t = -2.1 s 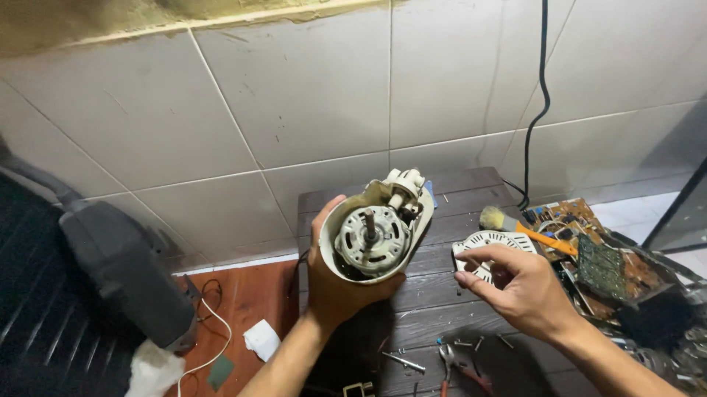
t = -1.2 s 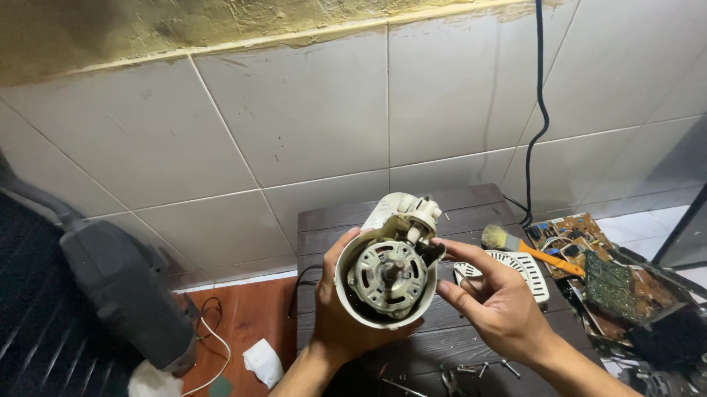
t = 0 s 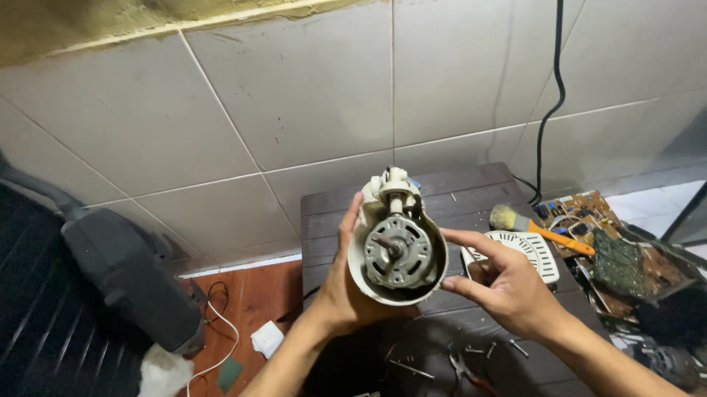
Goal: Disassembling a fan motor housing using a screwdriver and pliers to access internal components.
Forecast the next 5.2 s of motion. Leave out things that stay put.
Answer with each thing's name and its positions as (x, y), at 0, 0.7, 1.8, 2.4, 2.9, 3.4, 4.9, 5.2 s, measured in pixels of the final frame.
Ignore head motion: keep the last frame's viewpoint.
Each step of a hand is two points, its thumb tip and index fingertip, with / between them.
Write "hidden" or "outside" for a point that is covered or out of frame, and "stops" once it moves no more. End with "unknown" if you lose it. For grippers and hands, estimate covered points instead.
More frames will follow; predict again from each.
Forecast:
fan motor on cream stand: (398, 251) (409, 230) stops
cream plastic motor housing: (398, 260) (413, 236) (413, 239) (412, 236) stops
red-handled screwdriver: hidden (469, 318) (454, 335) (441, 307) (438, 308) (442, 305) hidden hidden
left hand: (415, 309)/(358, 198) (442, 277)/(370, 205) (438, 283)/(381, 211) (435, 280)/(382, 213) (438, 282)/(380, 209) (438, 280)/(384, 210) (443, 276)/(391, 223) (444, 279)/(387, 225)
right hand: (445, 286)/(440, 237) (474, 344)/(463, 312) (441, 310)/(453, 325) (437, 301)/(432, 311) (435, 311)/(430, 313) (443, 316)/(433, 289) (449, 317)/(438, 280) (449, 318)/(442, 279)

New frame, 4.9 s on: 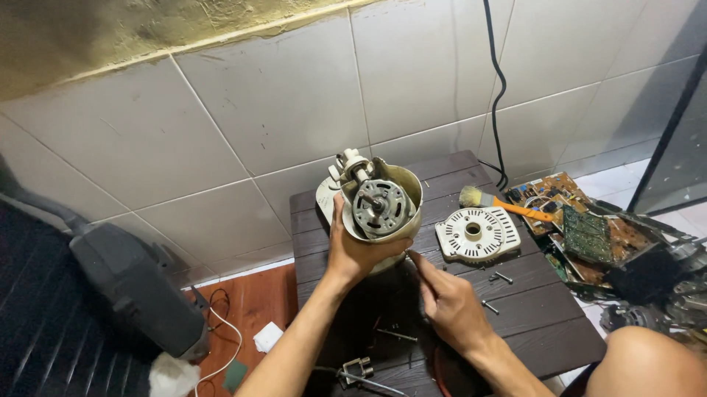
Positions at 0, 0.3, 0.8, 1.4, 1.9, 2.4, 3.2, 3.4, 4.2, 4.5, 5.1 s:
fan motor on cream stand: (380, 207) (380, 208) (380, 209) (381, 210) (379, 209) (382, 205) (380, 208) (383, 206) (372, 187) (343, 140) (341, 128)
cream plastic motor housing: (384, 204) (383, 207) (383, 209) (384, 209) (383, 209) (390, 201) (388, 203) (389, 202) (391, 193) (376, 164) (374, 155)
red-handled screwdriver: hidden hidden (420, 278) (422, 273) (430, 284) (416, 262) (423, 278) (431, 286) (431, 267) (451, 248) (471, 239)
left hand: (408, 240)/(363, 201) (410, 241)/(360, 203) (410, 246)/(357, 201) (410, 243)/(351, 196) (415, 241)/(339, 179) (411, 228)/(369, 180) (410, 230)/(367, 183) (410, 229)/(368, 181) (405, 211)/(360, 167) (371, 157)/(339, 134) (363, 147)/(338, 128)
right hand: (424, 283)/(411, 251) (424, 284)/(414, 249) (416, 278)/(407, 269) (423, 269)/(416, 274) (423, 267)/(418, 276) (421, 274)/(409, 256) (418, 275)/(412, 247) (422, 262)/(418, 272) (426, 271)/(417, 246) (448, 259)/(438, 234) (476, 254)/(474, 228)

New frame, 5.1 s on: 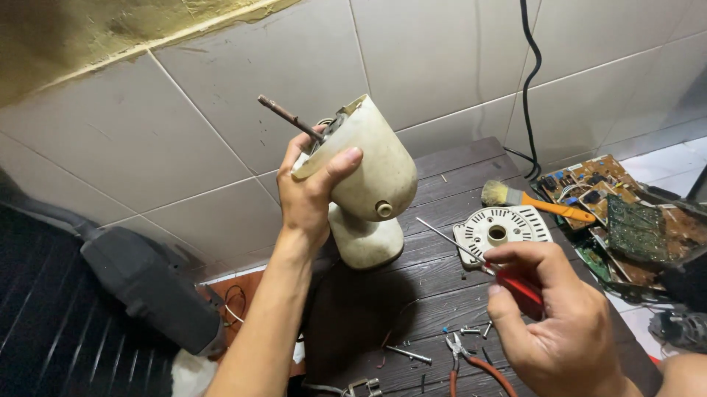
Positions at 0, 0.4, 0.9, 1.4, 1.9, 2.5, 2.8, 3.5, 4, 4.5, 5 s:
cream plastic motor housing: (370, 163) (372, 161) (371, 168) (370, 168) (371, 169) (371, 169) (372, 170) (366, 177) stops
red-handled screwdriver: (490, 268) (470, 263) (427, 253) (421, 249) (419, 252) (422, 247) (417, 247) (418, 240) (426, 237) (424, 238) (412, 238)
right hand: (498, 288)/(494, 256) (469, 282)/(472, 249) (424, 264)/(426, 235) (417, 265)/(424, 236) (417, 268)/(422, 236) (419, 263)/(425, 236) (401, 262)/(437, 265) (412, 256)/(446, 263) (422, 253)/(454, 252) (412, 259)/(446, 232) (416, 247)/(430, 243)

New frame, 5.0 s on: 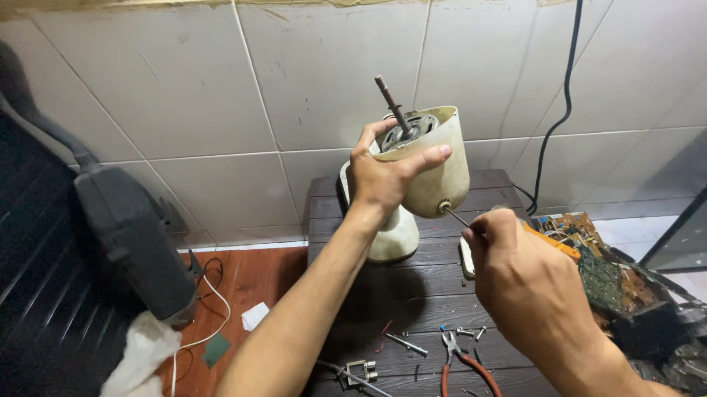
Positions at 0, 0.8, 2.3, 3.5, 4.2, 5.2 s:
fan motor on cream stand: (409, 131) (407, 133) (414, 142) (467, 282) (463, 274) (461, 256)
cream plastic motor housing: (430, 168) (429, 170) (432, 175) (489, 277) (484, 270) (476, 251)
red-handled screwdriver: (471, 227) (470, 228) (499, 264) hidden hidden hidden
left hand: (444, 152)/(404, 123) (443, 151)/(405, 122) (451, 167)/(408, 130) (476, 302)/(470, 258) (473, 287)/(462, 247) (462, 263)/(456, 227)
right hand: (474, 235)/(486, 234) (468, 239)/(482, 217) (495, 272)/(503, 253) (453, 309)/(451, 298) (451, 294)/(454, 294) (459, 270)/(443, 279)

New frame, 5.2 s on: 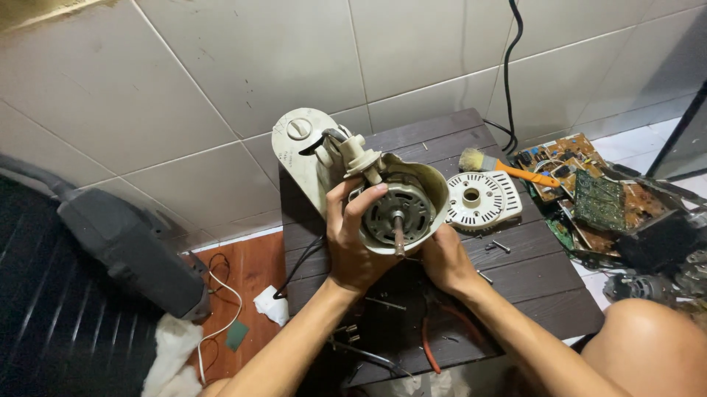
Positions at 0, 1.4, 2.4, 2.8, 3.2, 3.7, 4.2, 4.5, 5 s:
fan motor on cream stand: (397, 214) (357, 194) stops
cream plastic motor housing: (411, 206) (366, 183) stops
left hand: (405, 220)/(381, 187) (391, 207)/(337, 168) (394, 218)/(332, 163) stops
right hand: (415, 225)/(405, 236) (429, 248)/(428, 237) (438, 278)/(431, 268) (430, 273)/(432, 268) (442, 254)/(444, 250) (430, 250)/(431, 247) (426, 250)/(427, 246) (428, 250)/(427, 246) (447, 245)/(439, 237)

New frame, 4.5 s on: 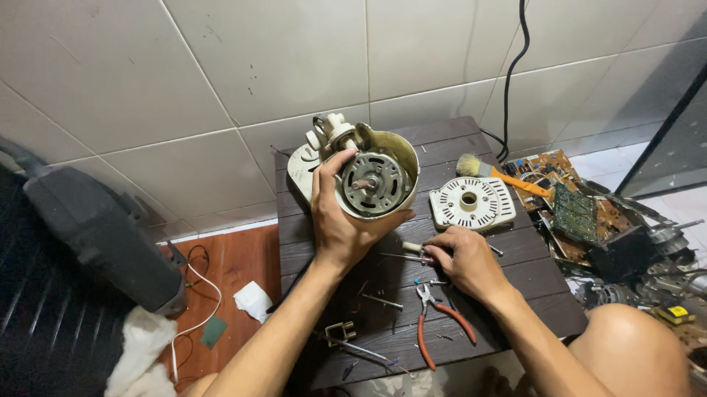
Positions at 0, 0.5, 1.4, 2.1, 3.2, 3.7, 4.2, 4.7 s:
fan motor on cream stand: (373, 184) (373, 184) (374, 185) (374, 183) (373, 189) (374, 180) (365, 170) (362, 173)
cream plastic motor housing: (381, 175) (381, 175) (382, 176) (385, 173) (384, 179) (387, 176) (407, 204) (465, 218)
left hand: (412, 213)/(352, 153) (413, 214)/(352, 153) (412, 220)/(349, 153) (330, 133)/(331, 106) (344, 170)/(349, 135) (365, 171)/(367, 172) (336, 134)/(338, 136) (331, 142)/(331, 150)
right hand: (428, 248)/(426, 244) (446, 245)/(439, 236) (469, 220)/(466, 197) (404, 180)/(409, 155) (403, 186)/(412, 144) (402, 181)/(414, 150) (412, 194)/(434, 171) (493, 219)/(494, 192)

